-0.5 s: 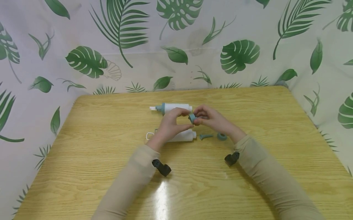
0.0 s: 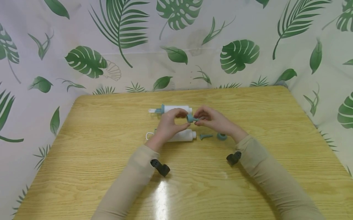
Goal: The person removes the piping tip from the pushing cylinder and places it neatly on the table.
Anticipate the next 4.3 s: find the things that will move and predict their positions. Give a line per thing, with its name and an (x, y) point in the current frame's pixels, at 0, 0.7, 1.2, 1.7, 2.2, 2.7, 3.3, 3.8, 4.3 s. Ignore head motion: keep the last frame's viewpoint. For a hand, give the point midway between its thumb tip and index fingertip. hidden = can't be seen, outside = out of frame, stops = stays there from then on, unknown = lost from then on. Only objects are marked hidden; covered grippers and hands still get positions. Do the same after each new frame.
long teal piping tip: (196, 119) (195, 118) (193, 121) (192, 120) (191, 120) (192, 116) (202, 112) (204, 110) (206, 114)
teal screw ring: (190, 118) (189, 118) (192, 121) (193, 121) (196, 120) (204, 115) (213, 110) (218, 110) (217, 115)
left hand: (193, 119) (192, 118) (194, 121) (195, 121) (194, 120) (193, 116) (202, 112) (205, 111) (207, 114)
right hand: (200, 119) (202, 119) (199, 120) (198, 119) (201, 120) (209, 115) (216, 110) (220, 110) (219, 114)

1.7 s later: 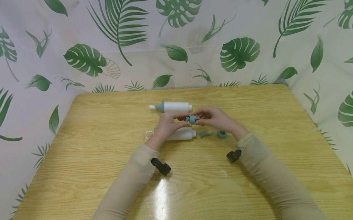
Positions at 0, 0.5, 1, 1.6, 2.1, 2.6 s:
long teal piping tip: (192, 119) (191, 119) (192, 114) (202, 111) (204, 109) (206, 112)
teal screw ring: (192, 120) (196, 119) (204, 114) (213, 109) (218, 109) (217, 114)
left hand: (195, 120) (194, 118) (193, 115) (202, 111) (205, 109) (207, 112)
right hand: (198, 118) (201, 118) (209, 113) (216, 109) (220, 108) (219, 112)

